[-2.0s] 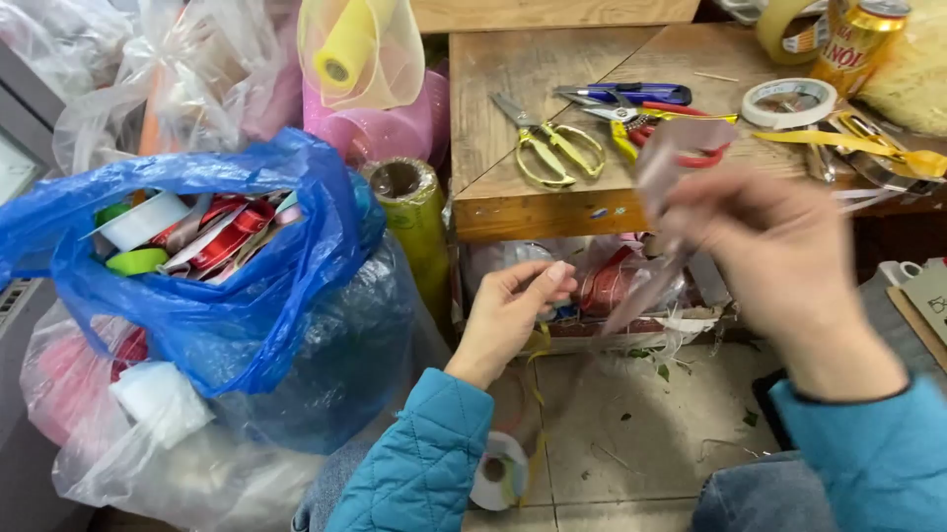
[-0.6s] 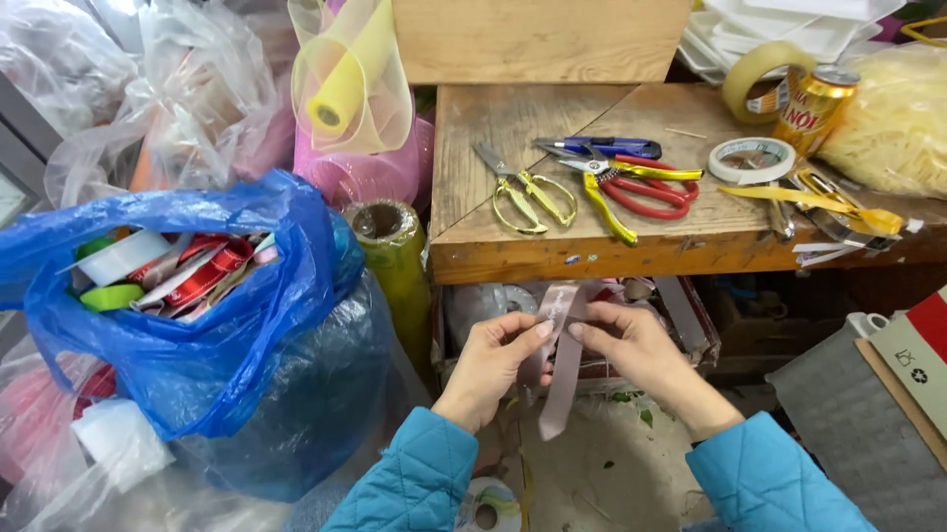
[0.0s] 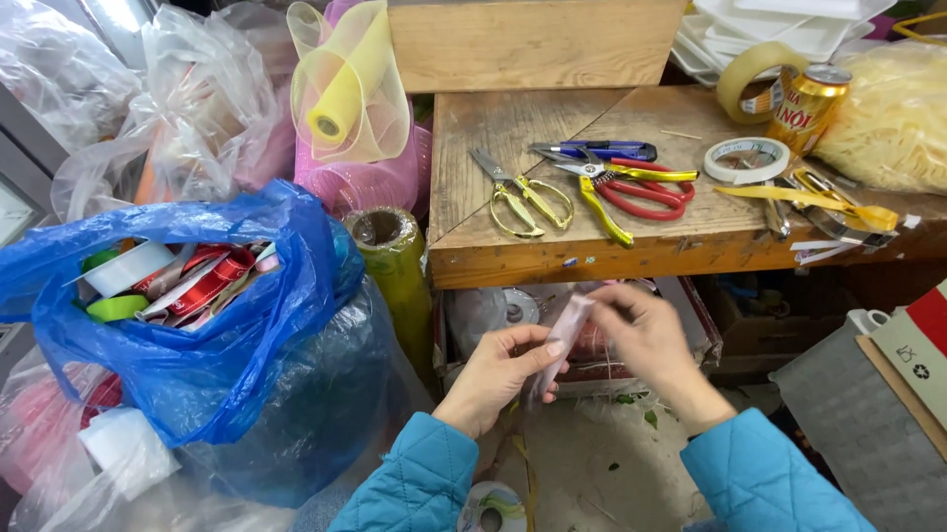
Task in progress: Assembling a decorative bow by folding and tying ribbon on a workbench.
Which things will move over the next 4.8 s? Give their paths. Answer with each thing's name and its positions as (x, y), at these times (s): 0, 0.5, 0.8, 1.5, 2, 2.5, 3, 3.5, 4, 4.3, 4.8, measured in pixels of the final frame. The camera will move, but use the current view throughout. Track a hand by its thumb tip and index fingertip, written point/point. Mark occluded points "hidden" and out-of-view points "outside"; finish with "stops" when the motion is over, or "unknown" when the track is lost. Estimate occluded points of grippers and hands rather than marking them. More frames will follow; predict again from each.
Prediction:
dusty pink satin ribbon bow: (559, 340) (571, 345) (566, 347) (535, 330) (529, 327) (517, 316) (531, 322) (536, 320) (533, 324) (521, 319) (527, 319)
thin wooden toothpick: hidden hidden hidden hidden hidden (546, 313) (541, 330) (532, 329) (532, 326) (532, 325) hidden
left hand: (565, 346)/(567, 346) (560, 361)/(556, 337) (567, 360)/(558, 375) (534, 340)/(524, 354) (529, 335)/(522, 346) (516, 327)/(516, 327) (526, 331)/(528, 327) (523, 336)/(531, 325) (527, 333)/(533, 323) (524, 324)/(523, 324) (532, 322)/(528, 325)
right hand: (593, 305)/(581, 299) (590, 314)/(584, 321) (589, 308)/(578, 309) (561, 243)/(569, 219) (560, 250)/(561, 234) (564, 319)/(553, 303) (559, 336)/(547, 324) (546, 336)/(532, 328) (545, 336)/(531, 327) (550, 331)/(537, 316) (550, 324)/(543, 329)

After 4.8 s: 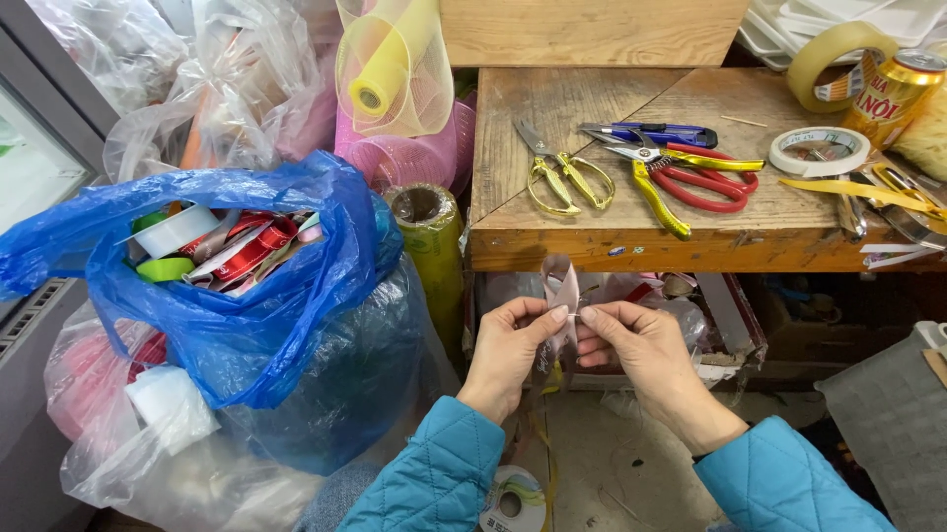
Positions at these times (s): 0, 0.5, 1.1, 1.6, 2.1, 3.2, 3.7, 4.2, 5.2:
dusty pink satin ribbon bow: (562, 306) (569, 307) (576, 308) (583, 319) (732, 290) (684, 326) (639, 343) (627, 353) (633, 349)
white ribbon spool: (512, 502) (512, 502) (512, 502) (512, 502) (539, 506) (731, 444) stops
thin wooden toothpick: hidden hidden hidden hidden hidden (661, 303) (620, 335) hidden hidden
left hand: (568, 310)/(562, 312) (568, 309)/(568, 308) (572, 318)/(571, 313) (579, 320)/(578, 314) (533, 320)/(547, 305) (620, 369)/(623, 372) (611, 357)/(606, 323) (604, 363)/(608, 325) (626, 356)/(617, 312)
right hand: (586, 313)/(578, 318) (591, 304)/(584, 311) (589, 310)/(575, 310) (577, 309)/(572, 316) (899, 329)/(823, 273) (698, 307)/(687, 308) (636, 327)/(633, 338) (620, 339)/(625, 359) (630, 323)/(627, 340)

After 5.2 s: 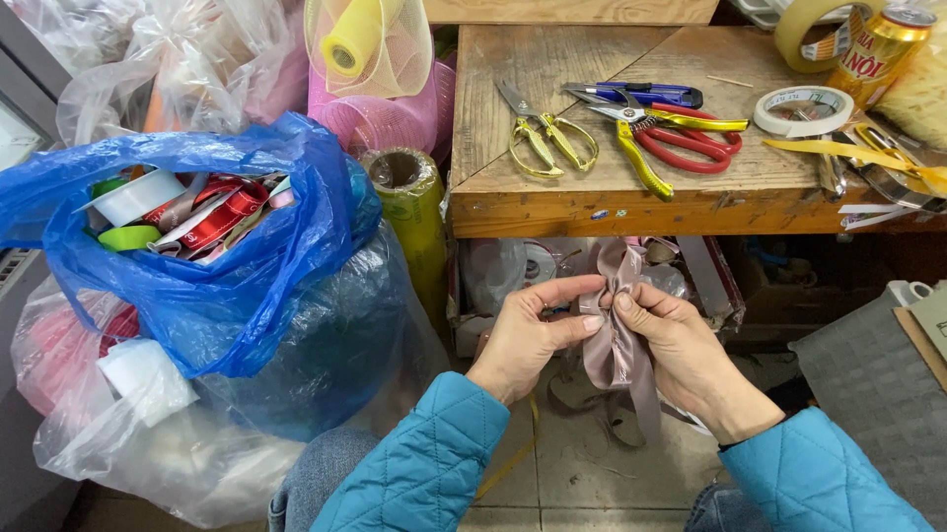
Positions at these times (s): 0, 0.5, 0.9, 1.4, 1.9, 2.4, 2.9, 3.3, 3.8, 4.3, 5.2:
dusty pink satin ribbon bow: (617, 315) (623, 323) (624, 353) (696, 340) (672, 296) (638, 299) (627, 302) (625, 302) (615, 317) (759, 246) (621, 314)
left hand: (609, 322)/(602, 278) (610, 335)/(605, 283) (587, 295)/(600, 280) (532, 337)/(532, 331) (547, 307)/(539, 259) (592, 311)/(592, 277) (608, 317)/(603, 278) (604, 322)/(604, 281) (593, 328)/(605, 274) (579, 352)/(587, 316) (578, 330)/(585, 286)
right hand: (614, 289)/(611, 307) (596, 311)/(599, 326) (608, 347)/(598, 355) (686, 341)/(690, 358) (660, 303)/(663, 310) (621, 295)/(616, 296) (624, 288)/(616, 287) (615, 294)/(609, 297) (586, 320)/(584, 322) (745, 237)/(741, 236) (602, 300)/(597, 322)

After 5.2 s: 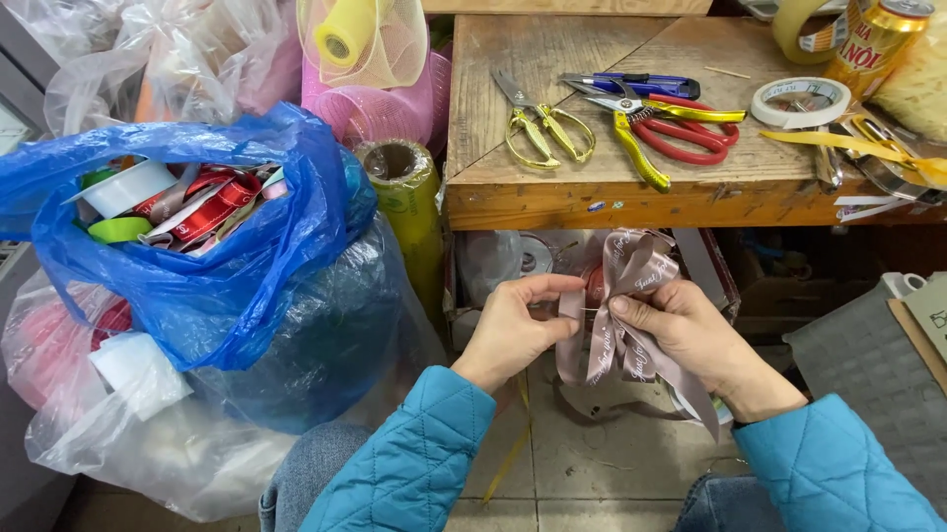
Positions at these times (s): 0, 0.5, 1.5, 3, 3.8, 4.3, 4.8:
dusty pink satin ribbon bow: (617, 307) (607, 311) (612, 317) (769, 373) (661, 287) (641, 287) (629, 290)
left hand: (575, 324)/(582, 280) (582, 332)/(588, 282) (599, 317)/(591, 279) (619, 407)/(633, 404) (539, 291)/(523, 230) (581, 294)/(588, 265) (606, 314)/(597, 268)
right hand: (599, 293)/(594, 315) (598, 305)/(591, 309) (583, 308)/(580, 298) (756, 375)/(704, 357) (652, 289)/(646, 298) (625, 287)/(616, 297) (621, 291)/(616, 294)

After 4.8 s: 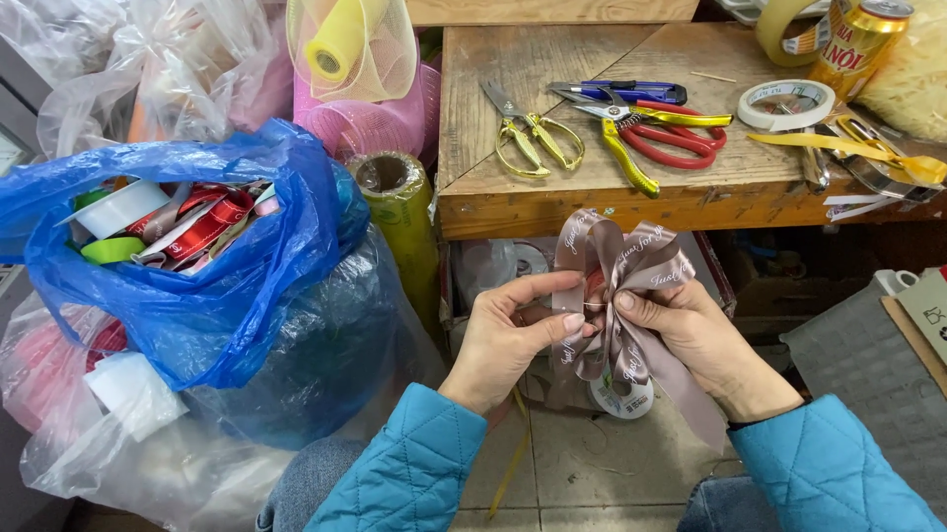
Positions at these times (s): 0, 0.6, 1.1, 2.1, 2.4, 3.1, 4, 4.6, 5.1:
dusty pink satin ribbon bow: (614, 296) (610, 303) (604, 298) (647, 300) (618, 311) (606, 310) (606, 318) (599, 297) (594, 298)
left hand: (591, 321)/(582, 275) (600, 325)/(589, 274) (578, 325)/(579, 280) (535, 316)/(557, 301) (554, 309)/(568, 300) (568, 338)/(579, 291) (580, 338)/(580, 287) (564, 312)/(561, 304) (584, 322)/(566, 312)
right hand: (607, 297)/(602, 300) (595, 300)/(584, 305) (590, 298)/(587, 311) (641, 299)/(626, 289) (608, 316)/(591, 293) (589, 310)/(582, 300) (561, 318)/(563, 301) (563, 298)/(566, 299) (558, 306)/(559, 299)

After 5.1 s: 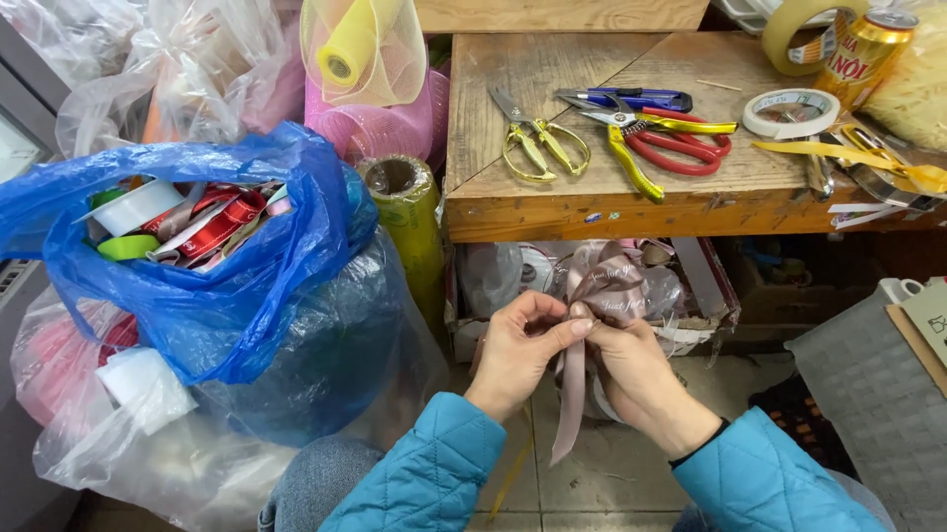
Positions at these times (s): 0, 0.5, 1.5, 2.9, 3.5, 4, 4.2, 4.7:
dusty pink satin ribbon bow: (599, 300) (572, 309) (435, 279) (426, 283) (433, 283) (437, 282) (437, 280) (461, 289)
yellow-handled pruning shears: (633, 132) (633, 132) (633, 132) (666, 130) (597, 292) (623, 168) (609, 121) (616, 127)
gold twist tie: hidden hidden (544, 234) (439, 260) (447, 259) (452, 260) (455, 261) (600, 250)
left hand: (590, 323)/(572, 314) (576, 318)/(566, 301) (450, 263)/(442, 263) (432, 268)/(420, 270) (439, 264)/(429, 265) (441, 263)/(437, 268) (442, 265)/(439, 269) (470, 281)/(462, 280)
right hand: (564, 308)/(565, 300) (578, 302)/(577, 281) (546, 276)/(542, 286) (661, 159)/(703, 151) (638, 323)/(617, 266) (610, 210)/(646, 147) (576, 187)/(614, 159) (583, 280)/(576, 285)

